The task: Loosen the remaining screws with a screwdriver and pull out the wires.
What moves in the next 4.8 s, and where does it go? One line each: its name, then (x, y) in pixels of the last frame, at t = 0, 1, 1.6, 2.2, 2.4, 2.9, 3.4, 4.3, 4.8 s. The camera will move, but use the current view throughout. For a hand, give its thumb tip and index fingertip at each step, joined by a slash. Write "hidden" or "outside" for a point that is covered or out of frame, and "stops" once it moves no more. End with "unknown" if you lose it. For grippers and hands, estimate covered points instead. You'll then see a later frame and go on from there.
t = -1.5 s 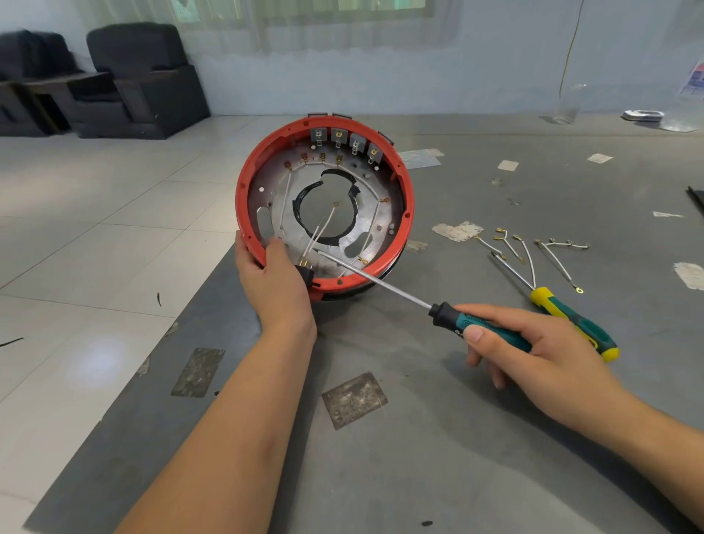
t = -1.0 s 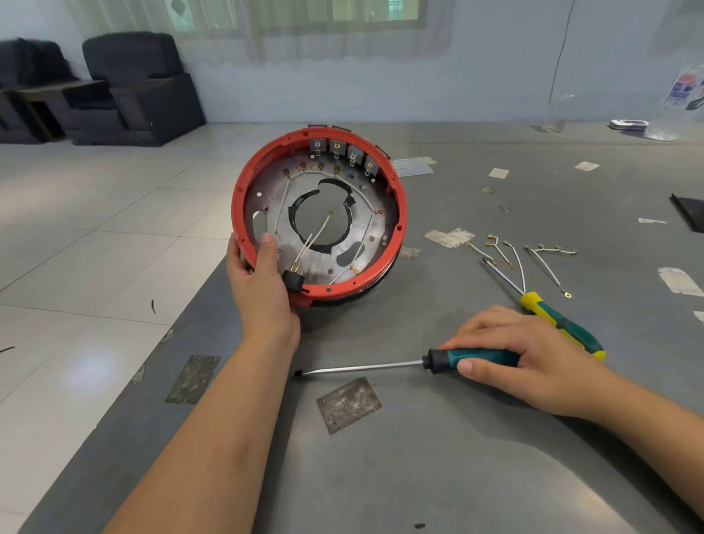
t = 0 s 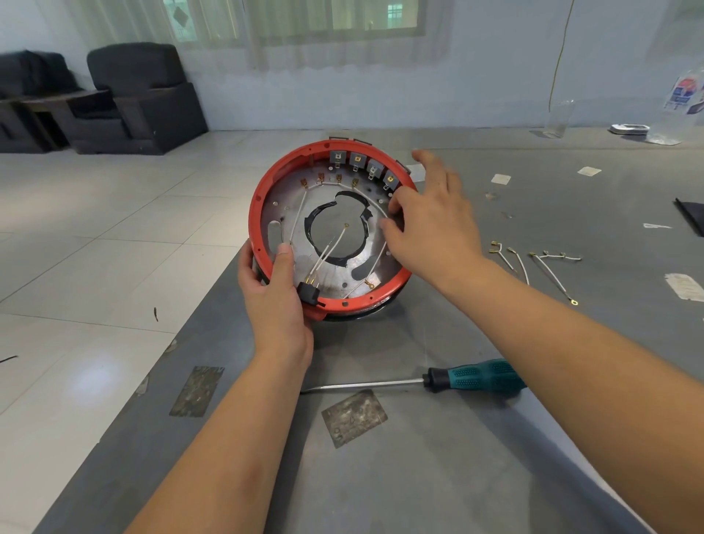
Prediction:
round red housing with metal plate: (333, 228) (330, 234) (324, 235) (324, 235) (324, 235) (327, 232) (347, 216) (342, 215) (335, 215)
long white wire with several brass terminals: (377, 205) (429, 118) (510, 218) (498, 226) stops
left hand: (285, 247)/(266, 241) (278, 243)/(265, 242) (274, 241)/(261, 245) (274, 243)/(260, 246) (273, 243)/(259, 248) (281, 254)/(260, 250) (309, 245)/(294, 251) (317, 270)/(291, 262) (314, 270)/(286, 262)
right hand: (387, 218)/(397, 218) (440, 148)/(436, 157) (525, 240)/(519, 243) (509, 249)/(500, 251) (508, 247)/(498, 249) (403, 244)/(407, 270) (405, 263)/(399, 266) (402, 258)/(401, 250) (460, 404)/(456, 363)

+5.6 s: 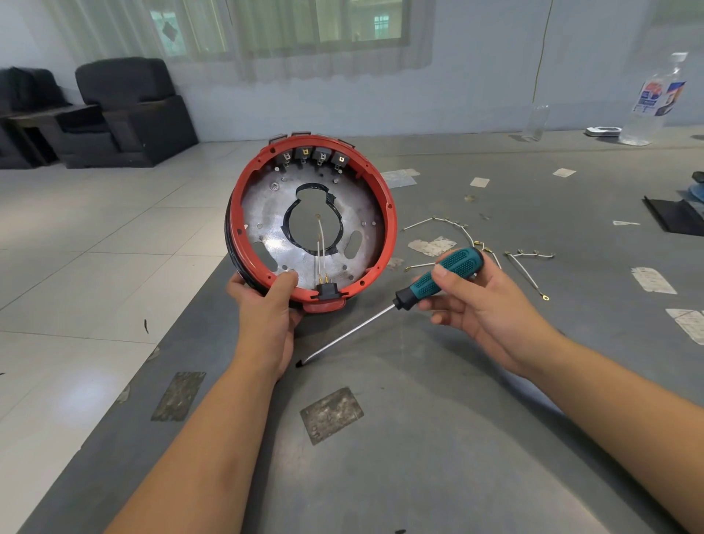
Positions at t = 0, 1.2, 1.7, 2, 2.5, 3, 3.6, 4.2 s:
round red housing with metal plate: (312, 221) (322, 219) (323, 220) (316, 225) (302, 232) (305, 229) (277, 229) (262, 229)
teal-handled screwdriver: (405, 299) (450, 247) (447, 249) (435, 261) (420, 287) (414, 305) (392, 329) (385, 331)
left hand: (294, 272)/(264, 264) (293, 276)/(277, 254) (292, 276)/(279, 256) (277, 276)/(264, 254) (265, 279)/(255, 258) (254, 281)/(254, 263) (232, 281)/(219, 253) (227, 280)/(205, 257)
right hand: (435, 273)/(438, 266) (482, 219)/(494, 218) (479, 218)/(487, 223) (463, 235)/(468, 238) (441, 273)/(441, 280) (433, 295)/(430, 316) (412, 321)/(411, 343) (403, 325)/(416, 355)

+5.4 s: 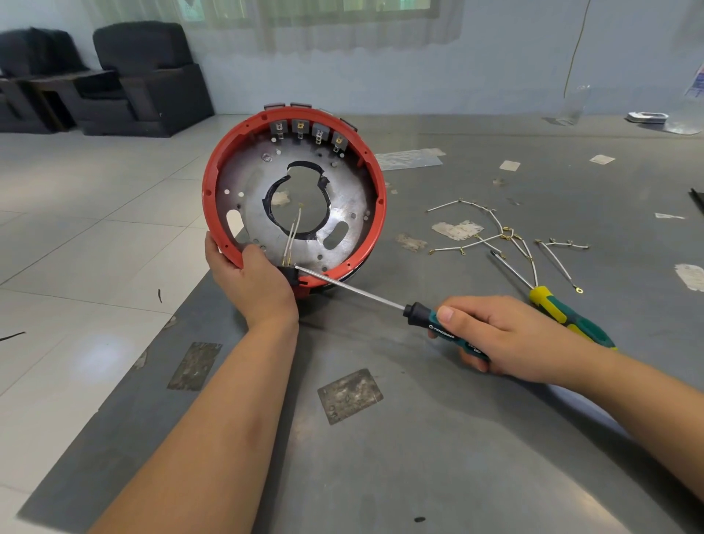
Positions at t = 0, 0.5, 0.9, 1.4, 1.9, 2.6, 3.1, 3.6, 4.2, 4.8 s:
round red housing with metal plate: (295, 199) (295, 199) (296, 201) (315, 200) (323, 201) stops
teal-handled screwdriver: (417, 314) (421, 307) (435, 314) (416, 337) stops
short white wire with ring terminal: (295, 232) (295, 232) (295, 232) (295, 232) (295, 232) (333, 218) (356, 207) (430, 163) (465, 232) (456, 227)
left hand: (254, 253)/(228, 226) (254, 253)/(225, 230) (260, 248)/(228, 227) (283, 244)/(246, 230) (290, 243)/(251, 229) (295, 245)/(253, 225) (296, 244)/(254, 225) stops
right hand: (442, 305)/(439, 336) (447, 296)/(445, 328) (461, 312)/(447, 315) (437, 340)/(422, 324) (387, 229)/(380, 227) (334, 234)/(331, 243) (349, 202)/(351, 213) (423, 175)/(414, 169) (458, 237)/(465, 235) (450, 202)/(453, 218)

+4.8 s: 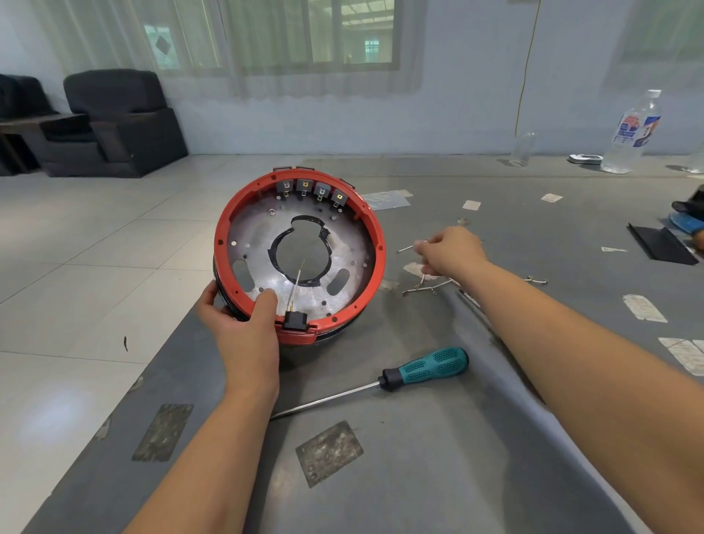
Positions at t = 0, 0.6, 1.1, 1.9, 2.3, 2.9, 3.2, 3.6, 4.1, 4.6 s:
round red housing with metal plate: (300, 252) (288, 243) (297, 245) (295, 245) (295, 245) (298, 245) (310, 244) (325, 251) (323, 250) (335, 248)
teal-handled screwdriver: (391, 379) (391, 379) (391, 379) (391, 378) (404, 362) (423, 315) (452, 271) (441, 273) (431, 270) (434, 260)
left hand: (271, 291)/(230, 280) (276, 280)/(225, 281) (272, 284)/(242, 287) (275, 296)/(244, 291) (274, 296)/(243, 291) (282, 287)/(241, 291) (284, 294)/(247, 289) (271, 299)/(254, 278) (269, 292)/(263, 273) (275, 262)/(258, 260)
right hand: (418, 245)/(422, 260) (346, 289)/(343, 275) (360, 293)/(353, 271) (409, 388)/(393, 364) (430, 368)/(418, 319) (453, 282)/(460, 277) (488, 243)/(502, 230) (476, 242)/(500, 234) (467, 236)/(489, 226) (468, 226)/(490, 218)

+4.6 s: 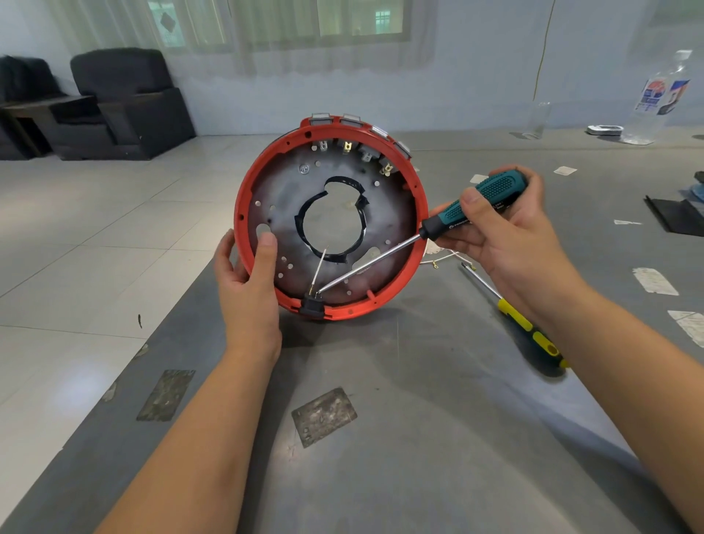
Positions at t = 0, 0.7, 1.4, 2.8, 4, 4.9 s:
round red housing with metal plate: (331, 218) (332, 220) (316, 221) (299, 217) stops
teal-handled screwdriver: (431, 228) (430, 242) (422, 269) (412, 280) (389, 338) (385, 349)
left hand: (269, 230)/(255, 230) (272, 244)/(250, 225) (256, 272)/(237, 236) (249, 271)/(219, 247) (263, 254)/(224, 242) (257, 251)/(218, 243)
right hand: (466, 191)/(489, 183) (464, 213)/(490, 202) (456, 253)/(471, 247) (450, 266)/(467, 265) (413, 336)/(425, 312) (311, 264)/(311, 268)

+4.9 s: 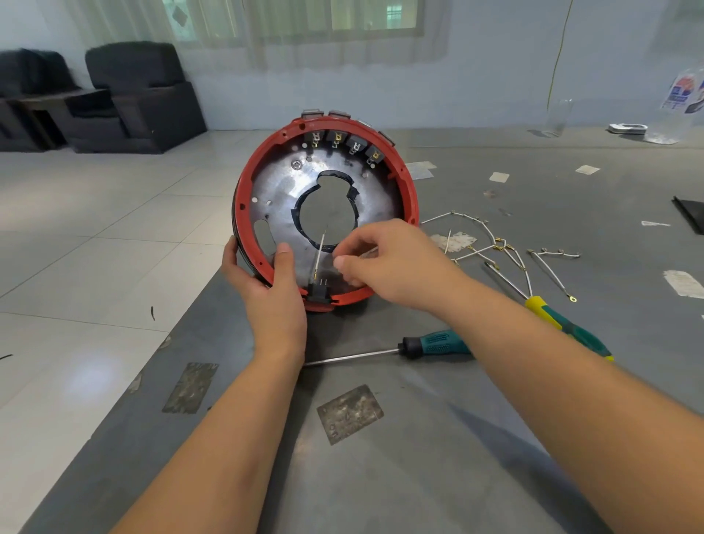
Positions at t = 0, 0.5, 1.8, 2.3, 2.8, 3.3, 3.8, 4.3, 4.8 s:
teal-handled screwdriver: (410, 348) (410, 348) (410, 348) (410, 348) (410, 348) (414, 350) (535, 269) (562, 306) (566, 306)
short white wire: (319, 254) (320, 256) (430, 182) (463, 238) (454, 242) (460, 248) stops
left hand: (282, 246)/(243, 237) (282, 253)/(247, 239) (283, 246)/(246, 237) (282, 246)/(246, 238) (281, 245)/(245, 238) (283, 246)/(246, 239) (279, 244)/(244, 238) (281, 243)/(248, 236) (285, 240)/(263, 236)
right hand: (337, 260)/(337, 264) (314, 271)/(318, 279) (421, 197)/(416, 198) (474, 242)/(466, 244) (456, 248)/(459, 251) (425, 353)/(408, 330) (541, 274)/(541, 275) (561, 312)/(582, 314) (485, 245)/(486, 233)

